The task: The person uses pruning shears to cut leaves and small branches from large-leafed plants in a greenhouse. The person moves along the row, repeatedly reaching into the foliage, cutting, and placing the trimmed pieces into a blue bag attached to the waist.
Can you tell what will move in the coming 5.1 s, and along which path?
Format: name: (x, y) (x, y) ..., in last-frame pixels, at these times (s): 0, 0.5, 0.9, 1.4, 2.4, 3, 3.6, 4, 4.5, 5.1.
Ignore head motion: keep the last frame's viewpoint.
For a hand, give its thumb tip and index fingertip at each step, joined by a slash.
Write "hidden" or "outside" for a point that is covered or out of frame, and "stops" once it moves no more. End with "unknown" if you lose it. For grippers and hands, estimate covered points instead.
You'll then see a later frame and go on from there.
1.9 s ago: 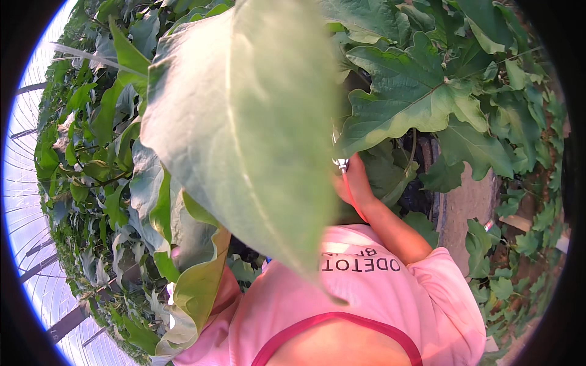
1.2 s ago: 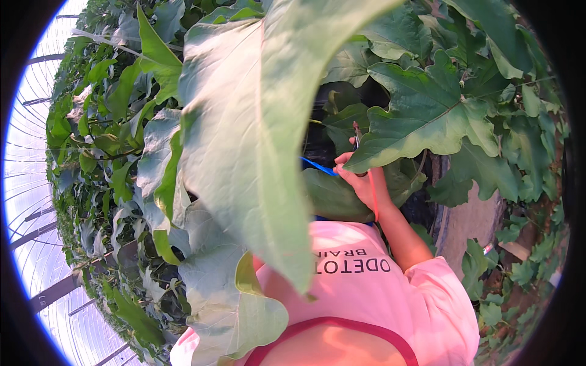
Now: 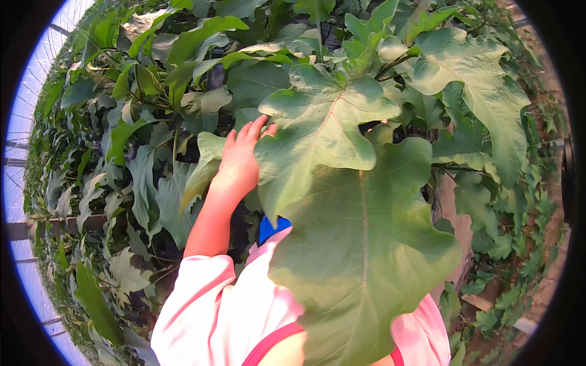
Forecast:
silver hand tool with red tube: (378, 158) (355, 171) (358, 176) (387, 181) (372, 46) (371, 53) (380, 60) (381, 62) (383, 64) (368, 48)
small leafy green shoot: hidden hidden hidden hidden (306, 127) (309, 134) (299, 141) (293, 118) (301, 154) (291, 194)
leafy eggplant branch with purple flower: hidden (360, 88) (360, 88) (360, 88) (341, 58) (340, 61) (335, 68) (336, 74) (343, 68) (334, 60)
left hand: (267, 146)/(264, 117) (299, 119)/(311, 101) (324, 117)/(321, 135) (334, 103)/(340, 98) (321, 97)/(322, 89) (318, 99)/(314, 98) (320, 114)/(318, 113) (319, 93)/(329, 90) (317, 104)/(321, 103) (259, 219)/(281, 202)
right hand: (351, 155)/(367, 136) (369, 152)/(381, 144) (367, 156)/(388, 149) (382, 161)/(404, 151) (349, 50)/(364, 45) (350, 56)/(356, 55) (357, 64)/(363, 66) (362, 69)/(363, 69) (360, 66)/(367, 67) (347, 52)/(364, 50)

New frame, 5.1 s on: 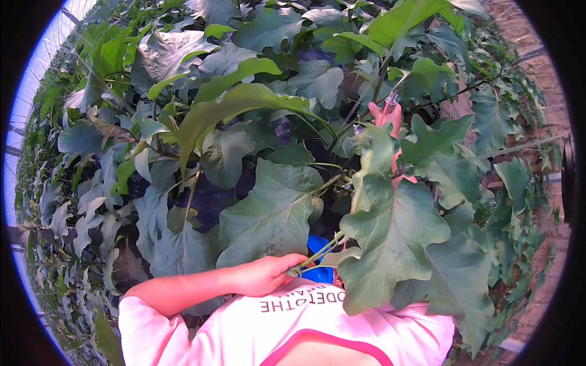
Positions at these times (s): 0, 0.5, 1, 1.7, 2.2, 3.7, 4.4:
silver hand tool with red tube: (390, 101) (375, 99) (355, 109) (381, 96) (372, 110) (392, 105) (384, 134)
leafy eggplant branch with purple flower: (359, 112) (357, 103) (330, 100) (355, 121) (338, 135) (365, 115) (350, 136)
left hand: (286, 274)/(306, 259) (296, 210)/(319, 207) (325, 98)/(326, 100) (347, 133)/(349, 130) (351, 152)/(352, 147) (353, 106)/(353, 98) (347, 139)/(350, 125)
right hand: (370, 102)/(385, 101) (351, 102)/(369, 97) (334, 114)/(344, 100) (358, 94)/(375, 92) (352, 112)/(372, 81) (363, 109)/(387, 102) (359, 134)/(385, 116)

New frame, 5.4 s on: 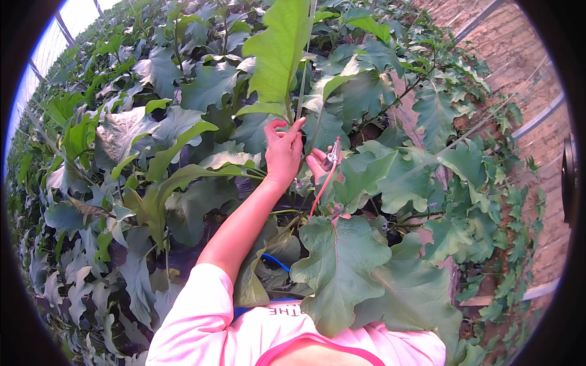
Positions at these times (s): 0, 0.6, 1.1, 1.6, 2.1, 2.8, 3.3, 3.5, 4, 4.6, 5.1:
silver hand tool with red tube: (332, 157) (338, 157) (335, 156) (342, 158) (347, 214) (332, 207) (368, 244) (367, 272) (251, 346) (207, 199) (223, 239)
leafy eggplant branch with purple flower: (298, 142) (312, 162) (308, 160) (321, 159) (316, 177) (317, 179) (297, 181) stops
left hand: (298, 140)/(300, 121) (295, 162)/(302, 153) (297, 159)/(296, 158) (275, 123)/(277, 123) (306, 202)/(318, 188) (314, 187)/(315, 188) (282, 206)/(289, 204) (270, 312)/(282, 315) (209, 297)/(210, 286) (123, 202)/(130, 196) (171, 169)/(176, 160)
right hand: (310, 156)/(326, 145) (306, 164)/(319, 150) (308, 161)/(315, 150) (322, 162)/(332, 151) (334, 193)/(343, 180) (336, 213)/(344, 198) (372, 240)/(376, 224) (369, 262)/(370, 243) (249, 358)/(243, 335) (194, 190)/(199, 180) (207, 234)/(218, 222)

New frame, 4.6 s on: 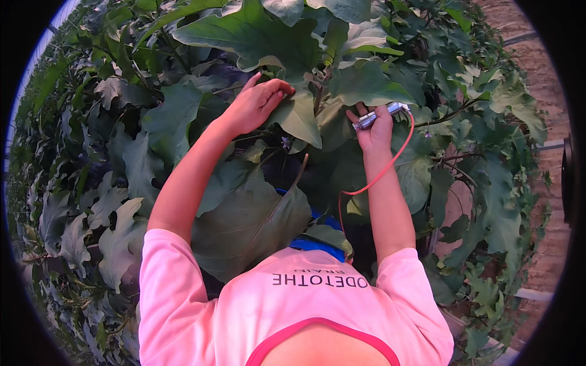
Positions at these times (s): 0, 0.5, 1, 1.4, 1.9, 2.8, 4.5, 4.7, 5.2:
silver hand tool with red tube: (383, 113) (381, 154) (303, 213) (285, 195) (329, 202) (342, 208) hidden (383, 69) (426, 124)
left hand: (278, 94)/(288, 90) (290, 82)/(301, 73) (301, 83)/(306, 75) (315, 117)/(326, 112) (301, 101)/(307, 98) (309, 104)/(317, 91) (281, 71)/(286, 61) (301, 97)/(308, 89) (361, 79)/(362, 68)
right hand: (375, 101)/(373, 94) (365, 147)/(372, 138) (294, 231)/(291, 190) (264, 196)/(276, 175) (303, 196)/(330, 186) (319, 205)/(340, 192) (306, 73)/(329, 59) (349, 71)/(372, 60) (418, 105)/(423, 101)

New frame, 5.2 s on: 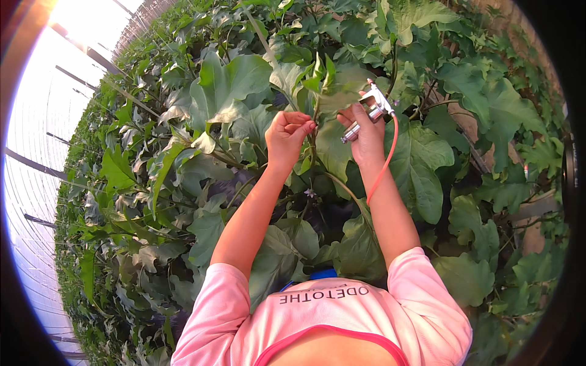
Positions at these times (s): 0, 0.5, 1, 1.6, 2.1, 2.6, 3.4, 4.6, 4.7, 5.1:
silver hand tool with red tube: (375, 108) (401, 158) (405, 221) (320, 300) (300, 291) (310, 262) (316, 257) (344, 254) (341, 252) (314, 262)
left hand: (308, 124)/(302, 115) (286, 147)/(270, 133) (217, 178)/(216, 171) (240, 154)/(251, 146) (237, 164)/(240, 156) (235, 165)/(233, 158) (222, 159)/(224, 148) (261, 162)/(259, 163) (262, 161)/(261, 162) (285, 169)/(287, 165)
right hand: (356, 103)/(359, 93) (378, 150)/(385, 130) (389, 232)/(389, 196) (296, 310)/(313, 275) (274, 302)/(284, 274) (285, 278)/(288, 252) (291, 272)/(296, 246) (319, 269)/(323, 243) (316, 269)/(321, 242) (291, 278)/(295, 251)

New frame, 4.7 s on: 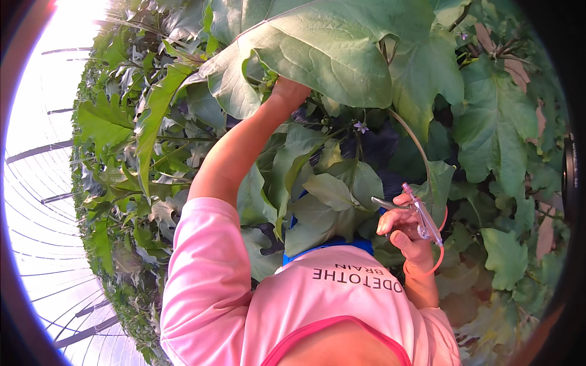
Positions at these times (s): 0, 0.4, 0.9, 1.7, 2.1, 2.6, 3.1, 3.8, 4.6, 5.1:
silver hand tool with red tube: (423, 218) (390, 229) (328, 243) (226, 170) (267, 167) (227, 121) (219, 124) (217, 136) (206, 132) (154, 122)
left hand: (303, 78)/(300, 80) (346, 91)/(350, 86) (280, 252)/(284, 243) (234, 236)/(233, 222) (208, 158)/(195, 149) (207, 137)/(199, 130) (203, 137)/(199, 132) (202, 135)/(203, 134) (185, 152)/(182, 146) (172, 136)/(171, 132)
right hand: (393, 239)/(395, 198) (360, 249)/(361, 207) (314, 247)/(320, 214) (213, 189)/(221, 165) (252, 174)/(265, 160) (214, 136)/(222, 122) (208, 138)/(215, 124) (204, 148)/(209, 134) (191, 142)/(196, 123) (146, 142)/(148, 119)

